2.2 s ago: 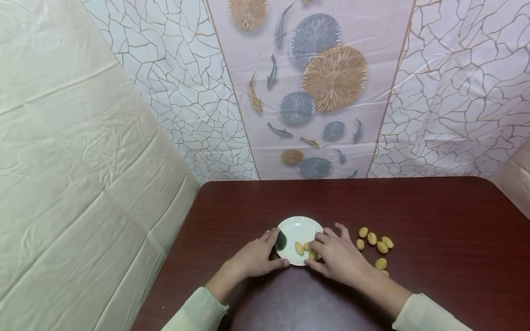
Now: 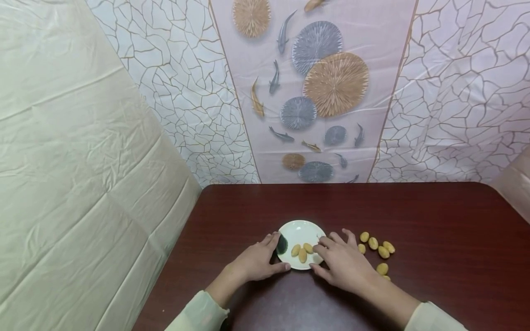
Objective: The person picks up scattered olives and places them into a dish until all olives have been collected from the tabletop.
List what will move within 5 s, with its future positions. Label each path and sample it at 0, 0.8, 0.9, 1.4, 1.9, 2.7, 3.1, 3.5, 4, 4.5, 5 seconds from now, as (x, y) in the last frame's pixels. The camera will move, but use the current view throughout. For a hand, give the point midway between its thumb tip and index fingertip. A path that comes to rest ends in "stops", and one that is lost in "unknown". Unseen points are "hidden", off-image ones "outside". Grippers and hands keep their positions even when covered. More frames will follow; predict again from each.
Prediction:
right hand: (317, 257) (330, 256) (332, 256) (341, 256) (346, 256) (350, 255) (353, 254) (356, 254) (358, 252) (360, 250) (361, 248)

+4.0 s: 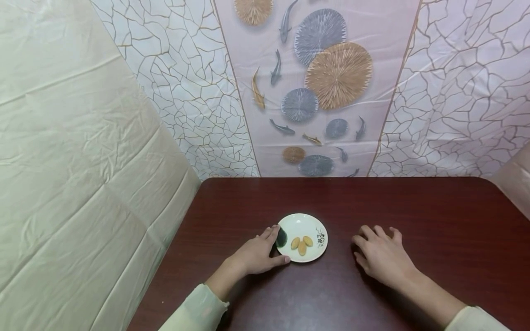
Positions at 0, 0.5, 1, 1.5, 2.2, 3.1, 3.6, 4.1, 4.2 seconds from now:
right hand: (358, 247) (360, 245) (361, 242) (358, 242) (351, 241) (336, 244) (328, 245) (322, 248) (319, 248)

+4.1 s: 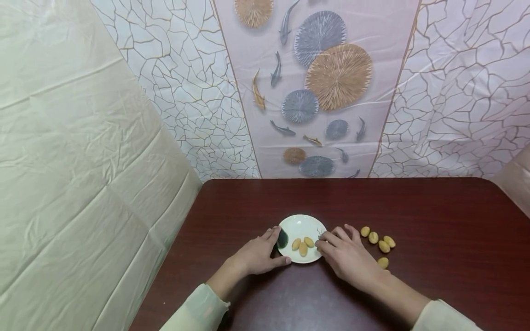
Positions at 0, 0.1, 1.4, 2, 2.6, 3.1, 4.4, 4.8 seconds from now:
right hand: (323, 249) (320, 248) (313, 252) (314, 251) (318, 248) (328, 246) (352, 247) (358, 247)

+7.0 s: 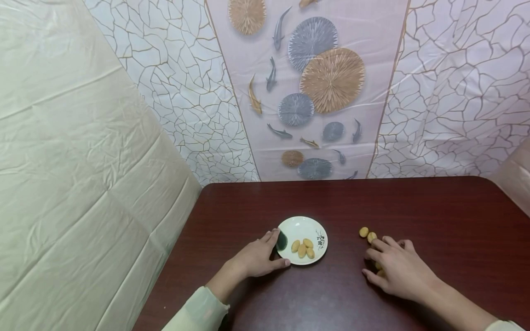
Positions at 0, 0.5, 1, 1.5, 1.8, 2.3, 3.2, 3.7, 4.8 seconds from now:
yellow olive: (378, 266) (378, 266) (378, 265) (378, 263) (379, 263) (378, 263) (370, 259) (359, 255) (335, 249)
right hand: (367, 265) (370, 268) (372, 262) (375, 262) (377, 260) (376, 261) (370, 260) (359, 256) (336, 251)

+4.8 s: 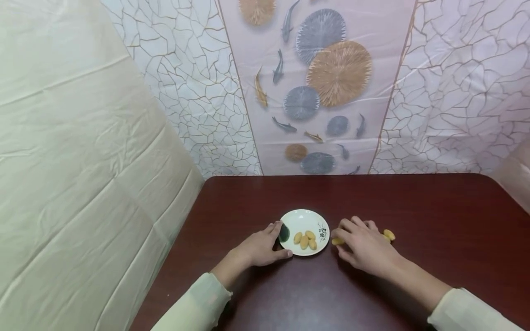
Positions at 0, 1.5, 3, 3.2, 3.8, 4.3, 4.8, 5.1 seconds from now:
yellow olive: (338, 241) (325, 241) (318, 239) stops
right hand: (339, 243) (328, 241) (329, 241) (333, 242) (359, 244) (377, 252) (385, 264) (386, 263)

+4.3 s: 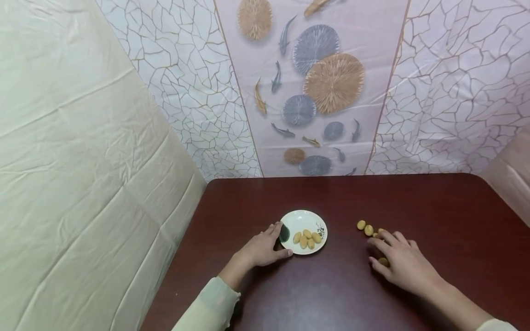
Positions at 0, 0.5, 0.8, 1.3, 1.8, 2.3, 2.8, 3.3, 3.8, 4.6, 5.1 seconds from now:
yellow olive: (383, 262) (383, 262) (381, 260) (372, 255) (351, 247) (336, 240) (328, 234) (323, 235) (320, 232) (312, 224) (312, 224)
right hand: (371, 250) (378, 261) (380, 260) (371, 256) (352, 248) (338, 241) (329, 235) (327, 236) (324, 233) (328, 228) (347, 231)

